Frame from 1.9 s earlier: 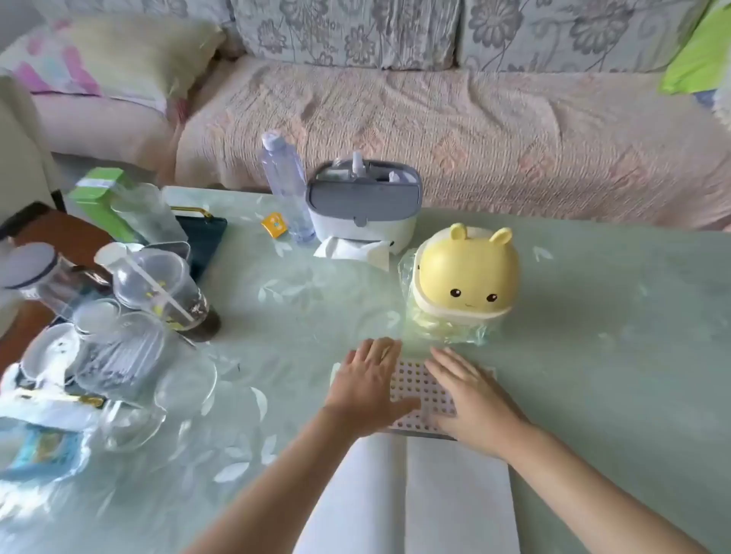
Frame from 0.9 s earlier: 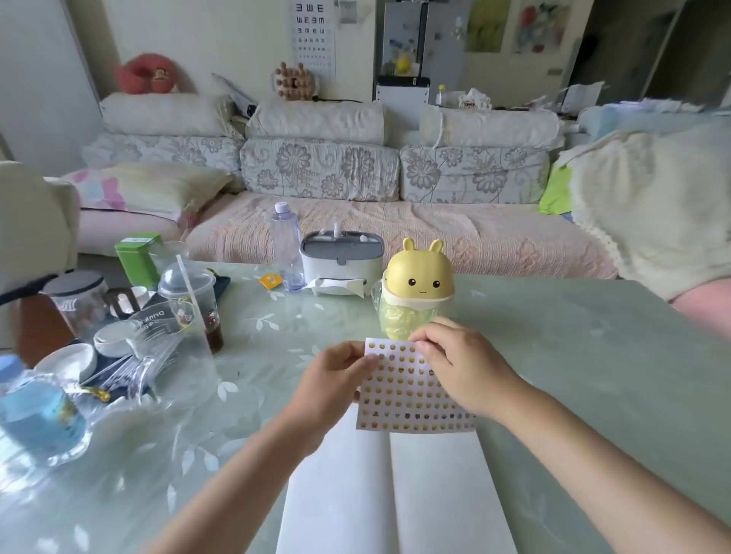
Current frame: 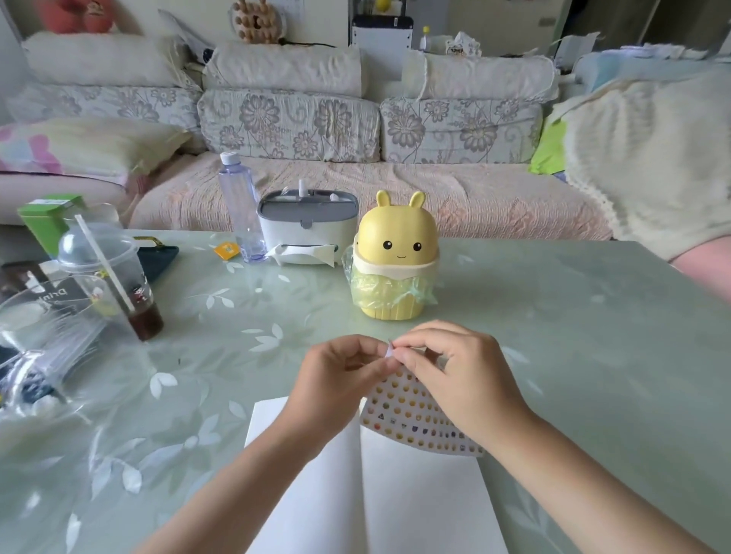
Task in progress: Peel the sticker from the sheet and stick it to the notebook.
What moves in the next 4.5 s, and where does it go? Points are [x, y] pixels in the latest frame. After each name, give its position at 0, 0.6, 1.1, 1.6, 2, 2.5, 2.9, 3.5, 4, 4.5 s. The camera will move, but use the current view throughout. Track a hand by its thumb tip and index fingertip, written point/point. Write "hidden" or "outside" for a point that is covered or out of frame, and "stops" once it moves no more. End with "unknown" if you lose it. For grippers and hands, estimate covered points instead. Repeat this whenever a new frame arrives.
emoji sticker sheet: [418, 409] [379, 433] [346, 419] [289, 405] [271, 414] [271, 414] [271, 414] [339, 451] [363, 467] [403, 473]
small emoji sticker: hidden hidden [368, 356] [367, 374] [367, 388] [366, 404] [369, 402] hidden hidden hidden
left hand: [395, 363]/[395, 363] [354, 368]/[360, 373] [295, 371]/[304, 379] [326, 413]/[336, 390] [315, 419]/[341, 402] [335, 420]/[350, 408] [345, 416]/[350, 405] [334, 423]/[346, 406] [335, 450]/[326, 401] [353, 419]/[358, 422]
right hand: [397, 350]/[393, 347] [361, 360]/[358, 369] [373, 352]/[368, 360] [398, 401]/[396, 407] [378, 396]/[383, 409] [378, 417]/[368, 408] [375, 412]/[378, 422] [353, 431]/[350, 388] [355, 410]/[347, 380] [377, 412]/[367, 400]

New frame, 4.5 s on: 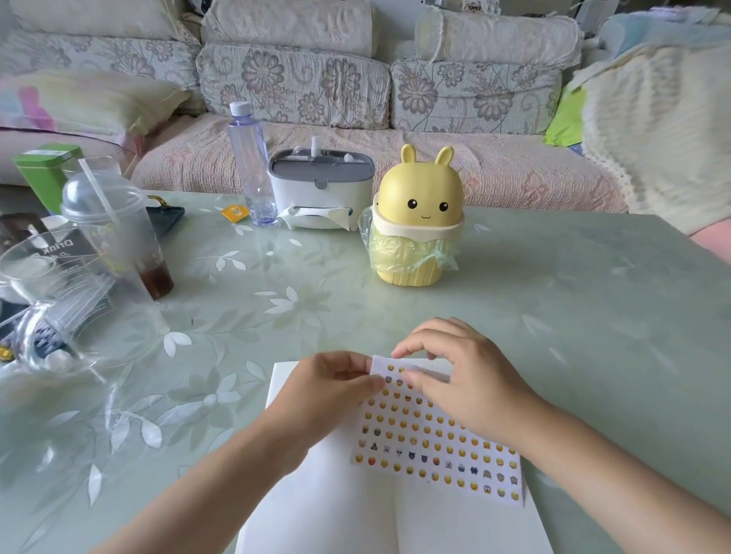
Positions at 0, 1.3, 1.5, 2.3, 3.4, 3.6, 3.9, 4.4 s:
emoji sticker sheet: [440, 430] [425, 417] [422, 413] [426, 403] [359, 335] [359, 336] [359, 335] [347, 329]
left hand: [380, 378]/[385, 382] [381, 361]/[391, 380] [382, 357]/[395, 367] [384, 354]/[390, 371] [368, 344]/[376, 347] [368, 344]/[375, 348] [365, 340]/[371, 349] [361, 340]/[367, 351]
right hand: [404, 372]/[395, 360] [388, 355]/[387, 358] [387, 357]/[390, 363] [408, 350]/[396, 354] [377, 338]/[371, 352] [381, 339]/[376, 354] [372, 342]/[369, 347] [378, 335]/[371, 345]

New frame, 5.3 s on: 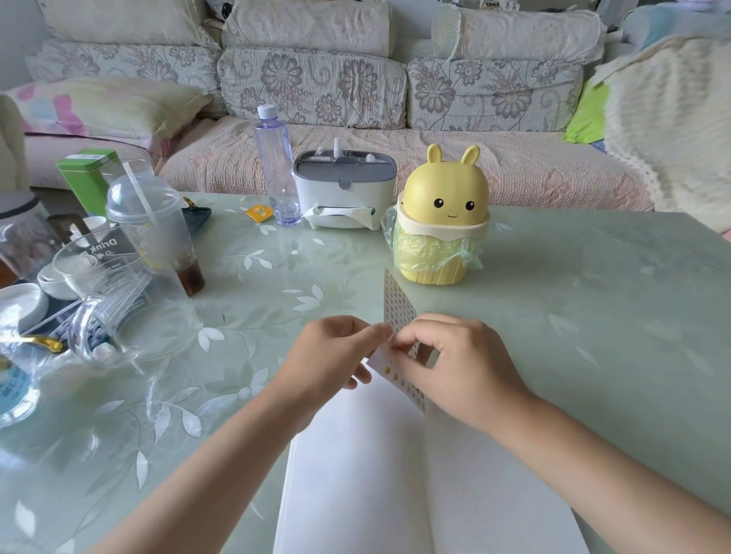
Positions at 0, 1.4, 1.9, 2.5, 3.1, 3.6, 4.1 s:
emoji sticker sheet: [402, 337] [414, 446] [427, 469] [409, 483] stops
small emoji sticker: hidden hidden hidden hidden [422, 359] [425, 342] [436, 333]
left hand: [383, 325]/[381, 349] [382, 379]/[381, 360] [397, 391]/[393, 357] [395, 406]/[410, 409] [418, 350]/[419, 370] [420, 339]/[423, 355] [425, 335]/[435, 342]
right hand: [389, 347]/[396, 354] [402, 375]/[403, 367] [404, 371]/[408, 379] [415, 372]/[427, 389] [441, 352]/[421, 359] [437, 339]/[423, 334] [441, 328]/[441, 343]

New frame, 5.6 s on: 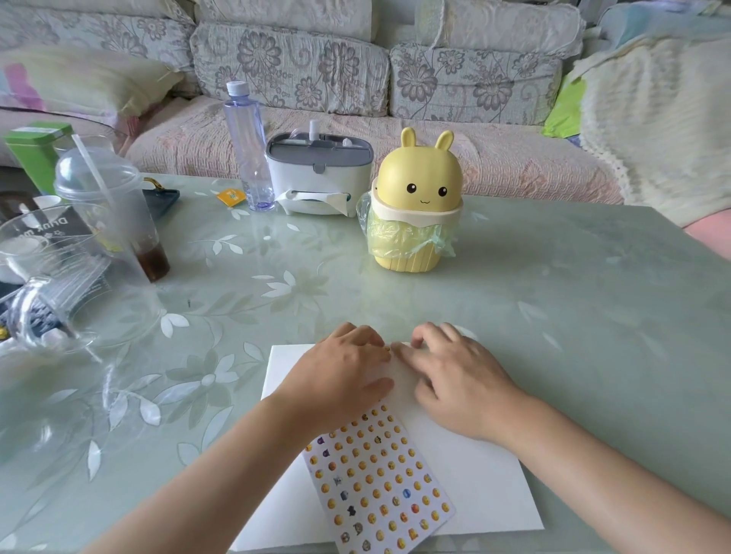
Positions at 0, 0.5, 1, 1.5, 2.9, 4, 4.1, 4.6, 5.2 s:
emoji sticker sheet: [372, 471] [372, 471] [372, 471] [368, 452] [420, 414] [398, 372] [395, 360] [350, 319] [322, 308]
left hand: [392, 371]/[399, 348] [392, 372]/[398, 351] [363, 334]/[378, 317] [358, 394]/[346, 355] [386, 375]/[388, 373] [372, 336]/[375, 356] [362, 328]/[369, 349] [341, 318]/[355, 337] [339, 319]/[350, 331]
right hand: [421, 372]/[394, 346] [423, 377]/[404, 352] [407, 364]/[395, 356] [367, 378]/[369, 365] [388, 360]/[384, 357] [393, 328]/[381, 322] [388, 323]/[380, 301] [356, 330]/[346, 318] [351, 320]/[344, 331]

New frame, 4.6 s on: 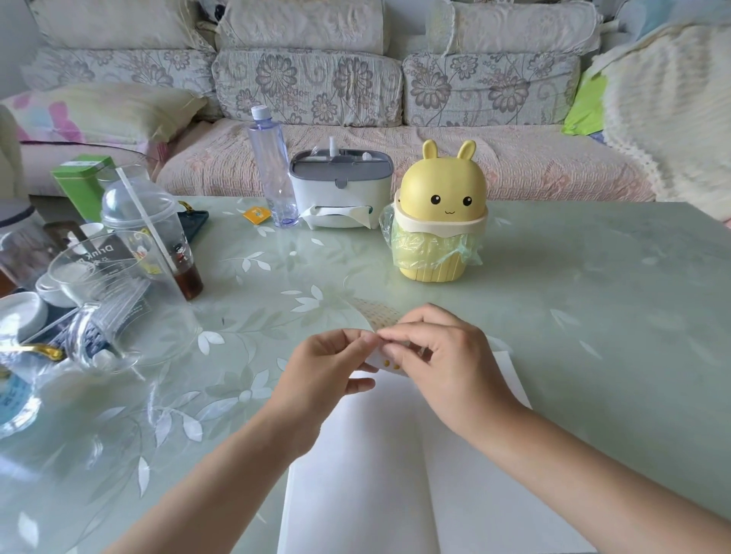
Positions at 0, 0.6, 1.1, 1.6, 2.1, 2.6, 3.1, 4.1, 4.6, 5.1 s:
emoji sticker sheet: [386, 337] [360, 327] [356, 323] [355, 321] [366, 335] [389, 330] stops
small emoji sticker: hidden hidden hidden hidden [393, 323] [384, 335] [407, 326] [442, 358] stops
left hand: [373, 333]/[388, 351] [371, 334]/[383, 346] [380, 331]/[392, 341] [372, 331]/[384, 348] [360, 332]/[369, 348] [374, 337]/[395, 348] [378, 324]/[407, 350] [390, 354]/[386, 342] [415, 371]/[426, 357] [412, 372]/[423, 359]
right hand: [388, 345]/[378, 333] [383, 335]/[377, 346] [395, 329]/[395, 347] [383, 334]/[382, 344] [396, 316]/[392, 329] [397, 320]/[399, 338] [413, 340]/[404, 332] [440, 351]/[444, 364] [439, 355]/[445, 364] [460, 358]/[436, 346]

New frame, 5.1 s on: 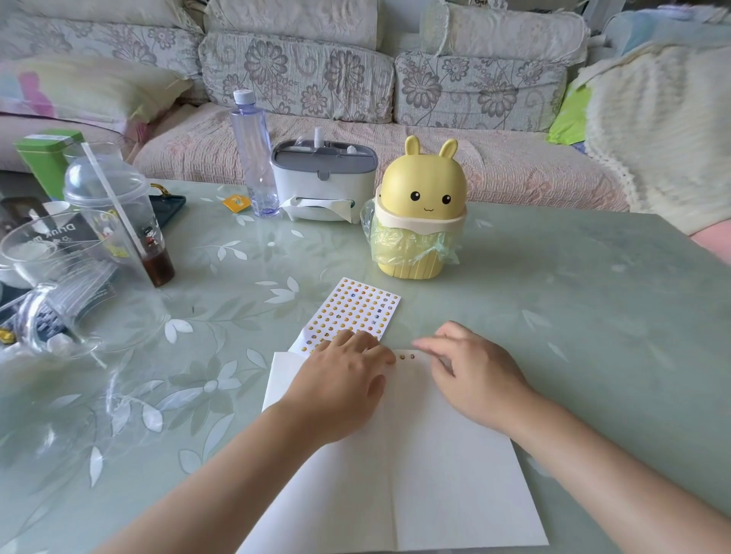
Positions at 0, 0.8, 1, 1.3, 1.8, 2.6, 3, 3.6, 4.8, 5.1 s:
emoji sticker sheet: [347, 322] [347, 322] [369, 326] [415, 391] [413, 395] [430, 377] [437, 387] [417, 366] [411, 332] [385, 335]
small emoji sticker: hidden hidden hidden hidden hidden hidden hidden hidden [407, 295] [427, 326]
left hand: [383, 367]/[395, 354] [387, 372]/[395, 360] [384, 379]/[398, 353] [393, 400]/[409, 397] [377, 375]/[369, 336] [366, 350]/[366, 339] [377, 348]/[380, 361] [393, 334]/[396, 337] [373, 308]/[374, 312] [351, 320]/[340, 283]
right hand: [431, 354]/[409, 342] [440, 385]/[422, 370] [436, 369]/[427, 363] [396, 358]/[381, 333] [384, 375]/[381, 331] [406, 332]/[396, 327] [390, 341]/[385, 338] [397, 323]/[387, 318] [410, 291]/[406, 300] [426, 329]/[427, 336]

